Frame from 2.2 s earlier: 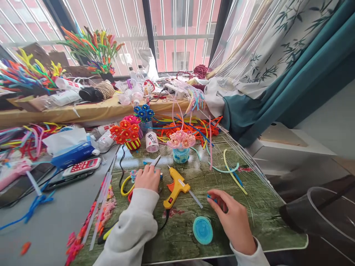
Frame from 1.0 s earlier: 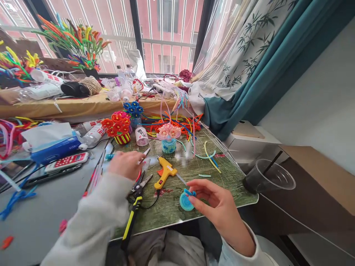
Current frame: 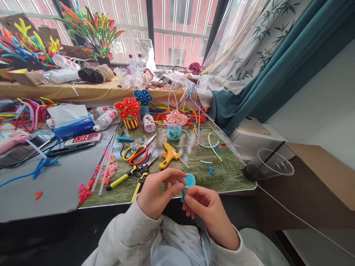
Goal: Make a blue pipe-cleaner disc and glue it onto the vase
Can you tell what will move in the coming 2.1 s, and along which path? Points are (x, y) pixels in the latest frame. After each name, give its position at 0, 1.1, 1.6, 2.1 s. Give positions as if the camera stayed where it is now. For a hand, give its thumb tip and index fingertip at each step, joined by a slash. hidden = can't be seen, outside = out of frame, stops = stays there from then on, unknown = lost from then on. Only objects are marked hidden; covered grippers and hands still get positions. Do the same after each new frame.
short dark blue pipe-cleaner pieces: (183, 195) (195, 195) (193, 188) (188, 180)
left hand: (184, 185)/(186, 179) (191, 195)/(193, 192) (191, 192)/(191, 192) (190, 180)/(190, 184)
right hand: (183, 197)/(182, 202) (196, 197)/(193, 201) (193, 188)/(191, 195) (196, 185)/(197, 179)

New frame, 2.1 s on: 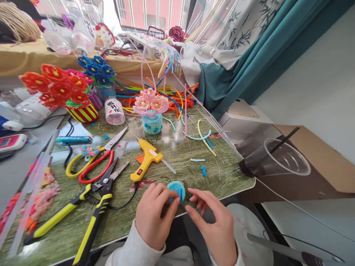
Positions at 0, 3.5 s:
left hand: (178, 198)/(178, 203) (145, 166)/(145, 169)
right hand: (187, 206)/(187, 193) (196, 190)/(195, 181)

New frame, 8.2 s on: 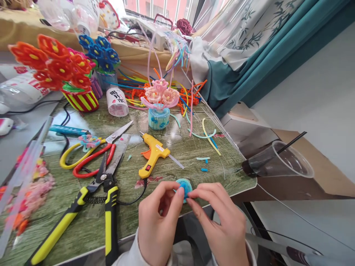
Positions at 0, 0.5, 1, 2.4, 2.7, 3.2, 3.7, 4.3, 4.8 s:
short dark blue pipe-cleaner pieces: (185, 190) (182, 191) (182, 192) (182, 192) (179, 188) (185, 195) (188, 193) (190, 196) (183, 190)
left hand: (185, 191)/(184, 193) (181, 190)/(181, 195) (179, 189)/(179, 196) (177, 190)/(178, 192) (177, 188)/(177, 194) (186, 193)/(183, 210) (184, 194)/(184, 198) (189, 203)/(193, 187) (182, 196)/(184, 187)
right hand: (190, 198)/(189, 199) (182, 198)/(181, 200) (188, 194)/(185, 201) (188, 197)/(185, 200) (194, 192)/(193, 196) (192, 197)/(187, 189) (192, 200)/(193, 206) (194, 199)/(192, 208) (202, 194)/(196, 197)

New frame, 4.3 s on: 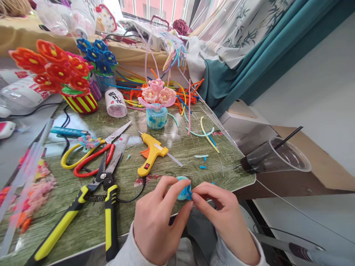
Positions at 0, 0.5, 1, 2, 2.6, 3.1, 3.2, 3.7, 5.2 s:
light blue coiled pipe-cleaner disc: (183, 188) (183, 188) (182, 186) (182, 184) (180, 182) stops
short dark blue pipe-cleaner pieces: (187, 192) (182, 187) (183, 185) (183, 183) (180, 180) stops
left hand: (186, 199)/(190, 183) (180, 193)/(182, 184) (179, 192)/(179, 180) (175, 191)/(176, 183) (174, 188)/(174, 180) (174, 186)/(174, 179) (174, 187)/(173, 179) (175, 186)/(175, 178) (152, 175)/(148, 164)
right hand: (191, 195)/(190, 204) (199, 191)/(194, 194) (190, 193)/(188, 185) (189, 192)/(187, 179) (186, 188)/(183, 175) (186, 185)/(184, 176) (185, 186)/(184, 176) (185, 190)/(182, 173) (189, 178)/(190, 184)

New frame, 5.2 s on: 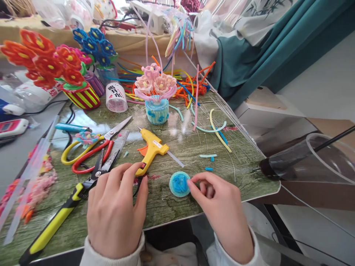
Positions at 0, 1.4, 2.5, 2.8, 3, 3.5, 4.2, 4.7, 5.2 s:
light blue coiled pipe-cleaner disc: (180, 184) (180, 184) (184, 189) (184, 189) (186, 190) stops
short dark blue pipe-cleaner pieces: (180, 183) (195, 187) (208, 173) (208, 173) (208, 173) (208, 172) (188, 190) stops
left hand: (145, 178)/(141, 164) (146, 178)/(144, 167) (173, 198)/(180, 180) (174, 197)/(182, 180) (177, 198)/(183, 181) (180, 193)/(182, 180) (178, 189)/(181, 182) (183, 195)/(184, 180) (180, 194)/(183, 180)
right hand: (189, 182)/(191, 188) (197, 190)/(199, 193) (192, 188)/(191, 191) (186, 187)/(186, 196) (209, 183)/(212, 185) (211, 178)/(212, 181) (194, 196)/(193, 201) (195, 195)/(193, 188) (196, 202)/(193, 178)

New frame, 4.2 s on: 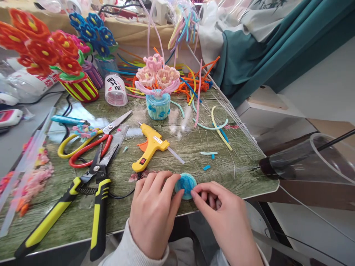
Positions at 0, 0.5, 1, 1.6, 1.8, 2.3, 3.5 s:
light blue coiled pipe-cleaner disc: (186, 185) (187, 186) (187, 187) (188, 187) (187, 187) (186, 187) (183, 177)
short dark blue pipe-cleaner pieces: (187, 186) (188, 185) (187, 187) (188, 187) (189, 187) (187, 188) (183, 177)
left hand: (178, 186)/(181, 178) (182, 191)/(184, 176) (179, 190)/(183, 176) (183, 190)/(185, 180) (183, 189)/(184, 180) (178, 190)/(179, 176) (147, 160)/(141, 151)
right hand: (194, 192)/(192, 198) (195, 192)/(193, 185) (196, 198)/(193, 175) (192, 198)/(190, 177) (192, 197)/(188, 181) (196, 196)/(196, 174) (181, 182)/(184, 180)

